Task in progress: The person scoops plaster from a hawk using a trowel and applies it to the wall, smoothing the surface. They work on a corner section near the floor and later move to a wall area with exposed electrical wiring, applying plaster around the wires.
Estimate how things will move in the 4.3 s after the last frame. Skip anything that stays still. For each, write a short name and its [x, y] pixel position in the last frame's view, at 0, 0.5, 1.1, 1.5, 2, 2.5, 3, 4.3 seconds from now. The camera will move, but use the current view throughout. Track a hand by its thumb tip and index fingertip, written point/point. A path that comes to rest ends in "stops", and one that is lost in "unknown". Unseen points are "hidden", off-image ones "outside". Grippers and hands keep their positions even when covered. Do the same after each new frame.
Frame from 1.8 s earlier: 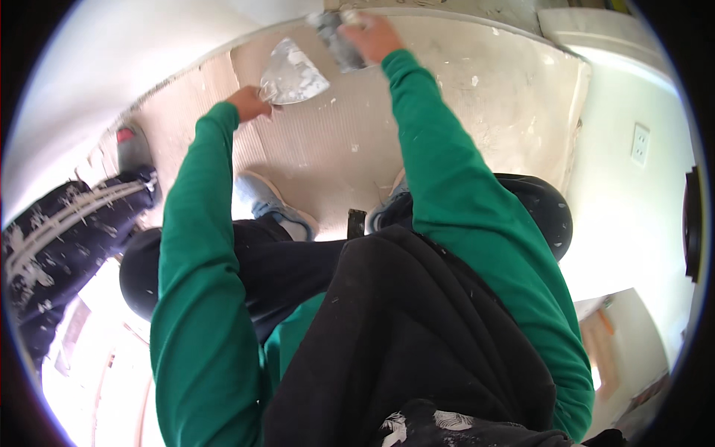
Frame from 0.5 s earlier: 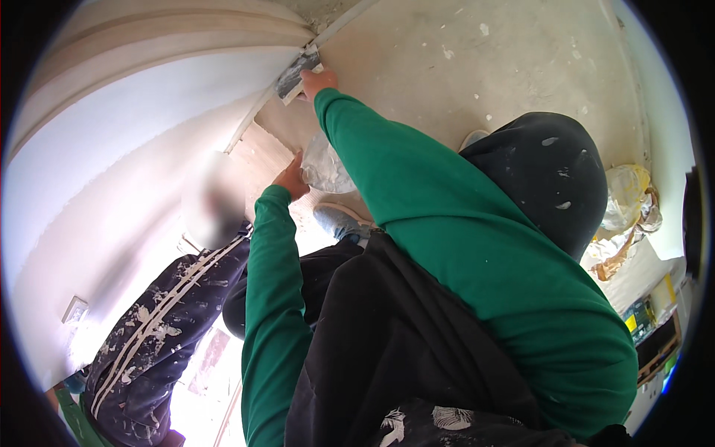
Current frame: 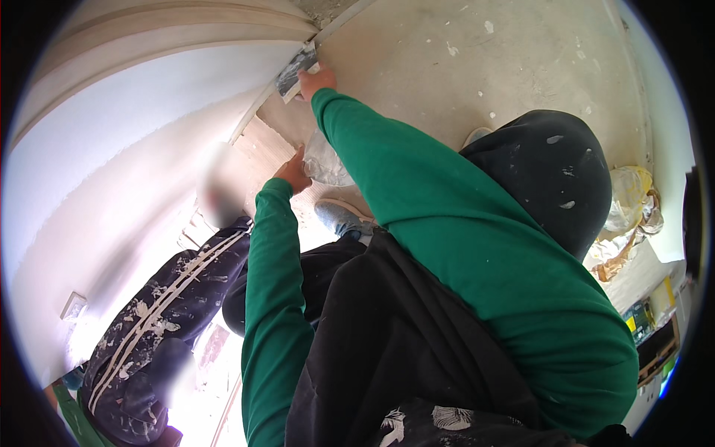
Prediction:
wide putty knife with orange-tipped wooden handle: [321, 164] [320, 164] [262, 138] [283, 132] [266, 133] [271, 143] [264, 157] [277, 146]
rectangular steel scraper with wooden grip: [297, 74] [292, 78] [292, 139] [319, 86] [300, 121] [293, 102] [294, 121] [299, 98]
left hand: [308, 181]/[301, 145] [306, 179]/[302, 148] [280, 160]/[286, 153] [300, 156]/[307, 145] [288, 156]/[295, 151] [294, 142]/[298, 135] [289, 147]/[289, 145] [301, 137]/[306, 135]
right hand: [296, 71]/[308, 64] [293, 79]/[306, 70] [309, 133]/[292, 131] [326, 85]/[330, 68] [310, 120]/[302, 104] [301, 109]/[305, 90] [322, 49]/[327, 50] [300, 104]/[310, 96]

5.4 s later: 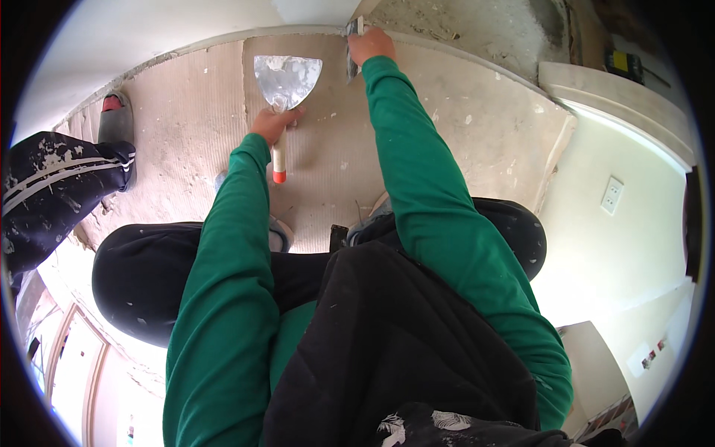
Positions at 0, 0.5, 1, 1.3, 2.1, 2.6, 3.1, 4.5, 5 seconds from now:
wide putty knife with orange-tipped wooden handle: [285, 93] [283, 93] [284, 92] [284, 92] [265, 91] [259, 90] [259, 89] [246, 86] [306, 114]
rectangular steel scraper with wooden grip: [353, 49] [352, 48] [350, 48] [351, 47] [316, 53] [312, 40] [305, 39] [297, 60] [359, 55]
left hand: [300, 109]/[295, 115] [300, 110]/[295, 114] [300, 110]/[295, 114] [300, 110]/[296, 113] [287, 109]/[288, 108] [279, 110]/[278, 112] [279, 111]/[275, 112] [255, 108]/[254, 111] [292, 141]/[288, 143]
right hand: [352, 36]/[359, 38] [349, 36]/[359, 41] [348, 36]/[357, 37] [349, 35]/[357, 35] [331, 49]/[337, 51] [327, 40]/[337, 44] [318, 35]/[324, 41] [301, 72]/[291, 60] [364, 40]/[373, 46]

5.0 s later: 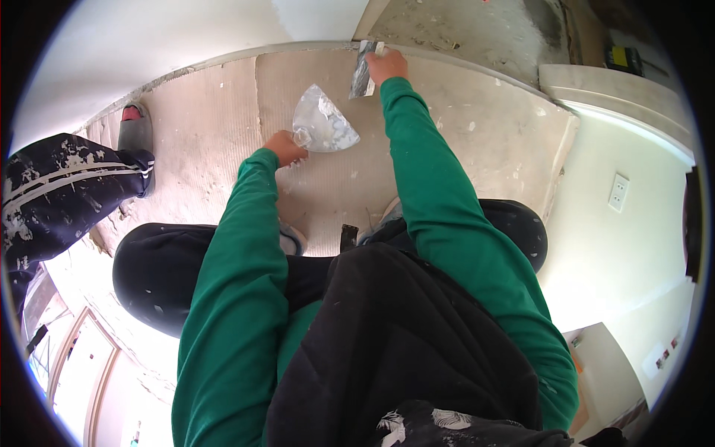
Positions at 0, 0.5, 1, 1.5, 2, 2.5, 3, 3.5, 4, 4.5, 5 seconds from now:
wide putty knife with orange-tipped wooden handle: [317, 126] [315, 122] [316, 122] [317, 121] [312, 125] [352, 155] [509, 272] hidden hidden hidden hidden
rectangular steel scraper with wooden grip: [364, 69] [361, 67] [360, 64] [360, 65] [385, 72] [424, 182] [527, 300] [612, 375] hidden hidden hidden
left hand: [304, 152]/[300, 154] [304, 152]/[301, 153] [305, 151]/[303, 153] [307, 149]/[304, 152] [307, 153]/[302, 155] [373, 196]/[354, 205] [499, 346]/[462, 327] unknown
right hand: [368, 54]/[377, 60] [354, 50]/[369, 54] [354, 48]/[368, 52] [353, 48]/[366, 49] [410, 72]/[402, 72] [441, 192]/[435, 190] [537, 296]/[522, 300] [610, 388]/[605, 373] unknown

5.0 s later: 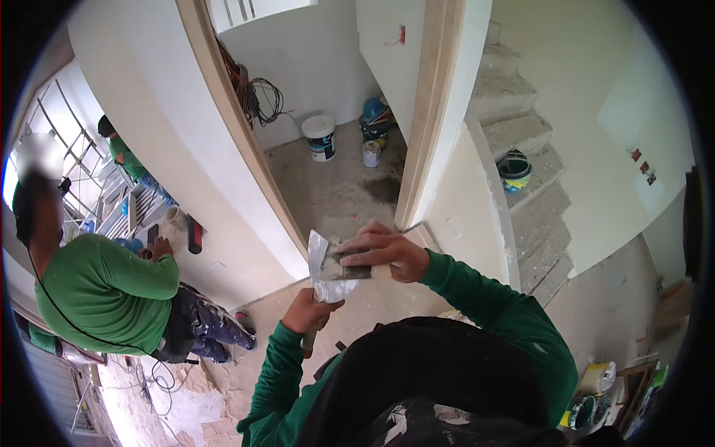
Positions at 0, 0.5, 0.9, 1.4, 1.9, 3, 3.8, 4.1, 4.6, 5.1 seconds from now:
wide putty knife with orange-tipped wooden handle: [327, 282] [299, 255] [325, 252] [325, 266] [365, 250] [367, 254] [294, 292] [257, 340] [269, 407] [261, 446]
rectangular steel scraper with wooden grip: [352, 264] [364, 239] [349, 262] [350, 269] [373, 278] [367, 285] [314, 318] [280, 361] [300, 423] outside
left hand: [339, 302]/[331, 307] [321, 270]/[329, 274] [346, 272]/[335, 272] [343, 296]/[335, 300] [291, 309]/[286, 320] [283, 364]/[293, 369] [400, 424]/[408, 427] [371, 431]/[380, 431] outside/[389, 446] outside
right hand: [379, 260]/[348, 256] [370, 247]/[362, 248] [342, 273]/[338, 268] [352, 274]/[350, 274] [382, 267]/[373, 276] [379, 275]/[376, 288] [314, 302]/[322, 312] [280, 341]/[289, 350] [295, 405]/[305, 411] [290, 445]/outside

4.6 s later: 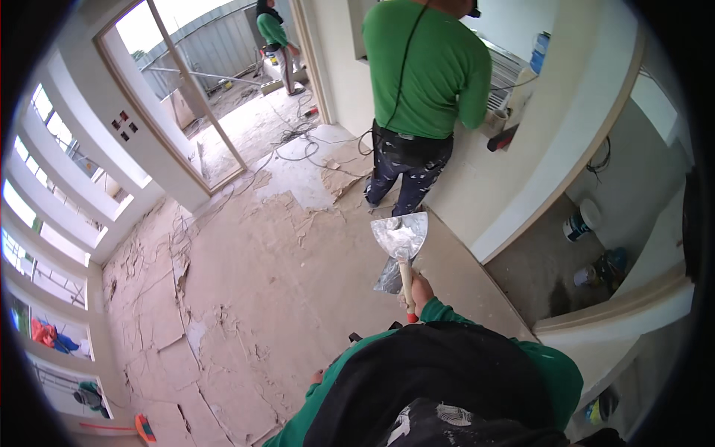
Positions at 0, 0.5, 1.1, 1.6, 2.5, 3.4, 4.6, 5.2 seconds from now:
wide putty knife with orange-tipped wooden handle: [401, 245] [343, 244] [212, 248] [196, 246] [140, 239] [121, 195] [120, 151] [116, 148]
rectangular steel scraper with wooden grip: [390, 277] [340, 279] [223, 270] [206, 266] [146, 241] [150, 160] [132, 126] [131, 126]
left hand: [331, 362]/[330, 367] [311, 390]/[315, 393] [293, 387]/[298, 389] [258, 369]/[264, 372] [142, 245]/[142, 246] [126, 194]/[125, 196] [129, 143]/[130, 142] [126, 142]/[127, 139]
right hand: [411, 268]/[405, 279] [352, 272]/[352, 282] [228, 257]/[231, 264] [208, 253]/[211, 261] [147, 237]/[150, 243] [150, 159]/[153, 160] [133, 121]/[134, 123] [132, 121]/[132, 123]

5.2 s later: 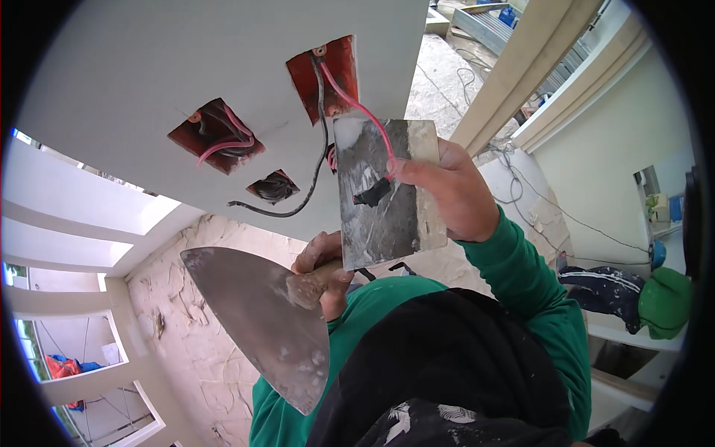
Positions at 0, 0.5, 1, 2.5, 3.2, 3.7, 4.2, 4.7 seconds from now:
wide putty knife with orange-tipped wooden handle: [274, 313] [276, 322] [261, 323] [333, 247] [313, 367] outside outside outside
rectangular steel scraper with wooden grip: [388, 191] [385, 187] [377, 187] [419, 213] [369, 263] [328, 420] outside outside
red wire with black taped end: [370, 114] [370, 111] [373, 110] [355, 110] [355, 110] hidden hidden hidden
left hand: [345, 281]/[312, 233] [356, 275]/[316, 227] [336, 272]/[306, 229] [344, 267]/[340, 259] [351, 376]/[338, 375] outside outside outside
right hand: [401, 165]/[384, 162] [398, 161]/[385, 161] [389, 164]/[380, 164] [435, 216]/[429, 204] [379, 258]/[367, 254] [330, 419]/[327, 417] outside outside

